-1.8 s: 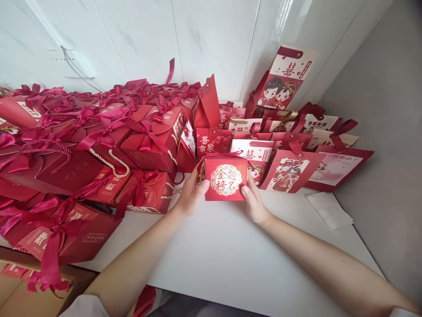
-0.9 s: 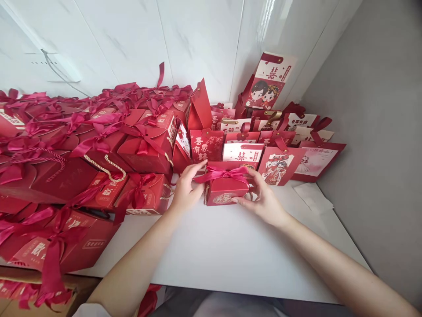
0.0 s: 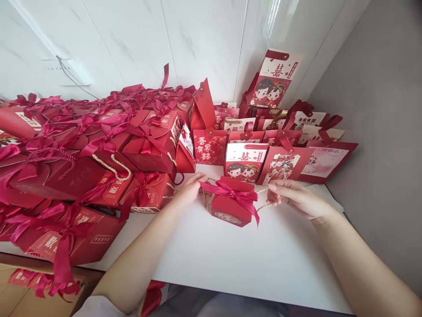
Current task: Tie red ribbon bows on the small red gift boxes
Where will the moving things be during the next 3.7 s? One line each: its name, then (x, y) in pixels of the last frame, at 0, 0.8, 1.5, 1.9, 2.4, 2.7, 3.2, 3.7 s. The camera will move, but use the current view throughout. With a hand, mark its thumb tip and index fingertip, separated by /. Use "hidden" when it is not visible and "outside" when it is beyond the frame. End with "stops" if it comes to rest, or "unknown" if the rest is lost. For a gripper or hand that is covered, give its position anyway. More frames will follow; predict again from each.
small red gift box with ribbon bow and gold cord handles: (231, 202) (250, 186) (234, 191) (233, 192) (235, 194) (236, 193) (236, 180) (235, 179)
left hand: (212, 179)/(207, 183) (194, 170)/(189, 168) (229, 212)/(223, 171) (231, 212)/(225, 171) (229, 218)/(224, 166) (231, 203)/(220, 164) (217, 183)/(222, 166) (218, 182)/(220, 167)
right hand: (268, 186)/(278, 200) (308, 163)/(319, 180) (248, 215)/(251, 170) (245, 215)/(249, 171) (245, 218)/(252, 171) (250, 209)/(252, 171) (251, 196)/(240, 179) (252, 192)/(239, 187)

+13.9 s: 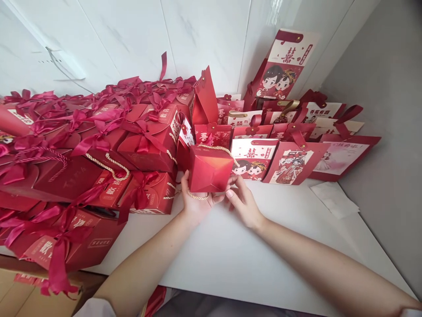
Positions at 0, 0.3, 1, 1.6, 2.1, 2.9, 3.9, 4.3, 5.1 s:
small red gift box with ribbon bow and gold cord handles: (211, 169) (219, 173) (217, 178) (222, 181) (223, 181) (222, 180) (209, 169) (204, 165) (216, 168)
right hand: (224, 190)/(226, 189) (220, 193)/(223, 181) (243, 169)/(222, 169) (240, 169)/(222, 171) (240, 168)/(221, 169) (240, 168)/(220, 168) (253, 166)/(223, 173) (250, 167)/(224, 184) (241, 173)/(223, 186)

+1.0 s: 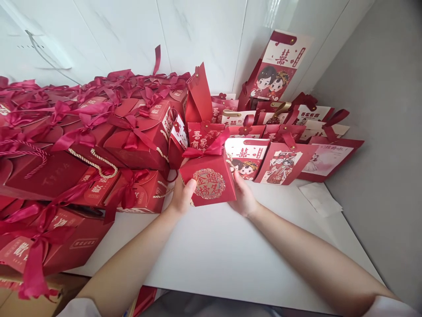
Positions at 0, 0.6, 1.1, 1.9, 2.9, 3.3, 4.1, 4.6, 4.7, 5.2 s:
small red gift box with ribbon bow and gold cord handles: (209, 177) (214, 180) (215, 180) (214, 180) (201, 168) (196, 164) (207, 168) (226, 187) (228, 186) (226, 196)
right hand: (235, 169)/(214, 168) (232, 169)/(214, 170) (232, 168)/(214, 168) (232, 168)/(213, 167) (244, 166)/(214, 172) (242, 167)/(215, 183) (232, 172)/(215, 186) (243, 165)/(235, 169) (250, 167)/(245, 171) (259, 176)/(247, 187)

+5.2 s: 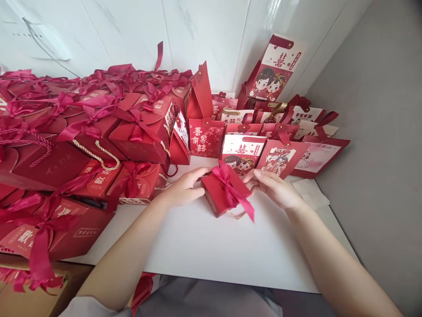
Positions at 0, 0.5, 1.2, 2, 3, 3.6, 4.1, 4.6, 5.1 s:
small red gift box with ribbon bow and gold cord handles: (225, 189) (222, 198) (224, 193) (220, 191) (221, 188) (220, 191) stops
left hand: (207, 188)/(219, 170) (212, 216)/(221, 167) (203, 189)/(211, 182) (207, 173)/(192, 193) (212, 176)/(206, 185) (206, 174)/(208, 181) (214, 184)/(213, 180) (215, 179)/(203, 190) (212, 173)/(205, 174)
right hand: (255, 171)/(244, 181) (251, 183)/(246, 177) (242, 190)/(239, 179) (219, 215)/(214, 202) (199, 225)/(198, 204) (221, 223)/(206, 219) (223, 209)/(218, 191) (222, 201)/(215, 190) (223, 203)/(213, 198)

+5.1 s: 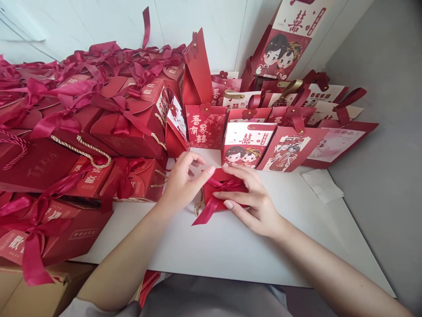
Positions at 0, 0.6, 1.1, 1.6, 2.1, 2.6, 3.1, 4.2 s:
small red gift box with ribbon bow and gold cord handles: (224, 189) (225, 189) (228, 193) (228, 193) (227, 194) (226, 189) (225, 177) (241, 167)
left hand: (212, 168)/(205, 168) (228, 183)/(220, 169) (231, 190)/(224, 174) (232, 190)/(225, 175) (211, 164)/(217, 168) (213, 170)/(215, 166) (210, 176)/(212, 161) (160, 144)/(158, 155)
right hand: (226, 201)/(215, 196) (248, 166)/(252, 186) (242, 171)/(244, 177) (237, 175)/(235, 162) (246, 167)/(237, 172) (243, 211)/(245, 148) (250, 169)/(244, 166) (315, 139)/(310, 150)

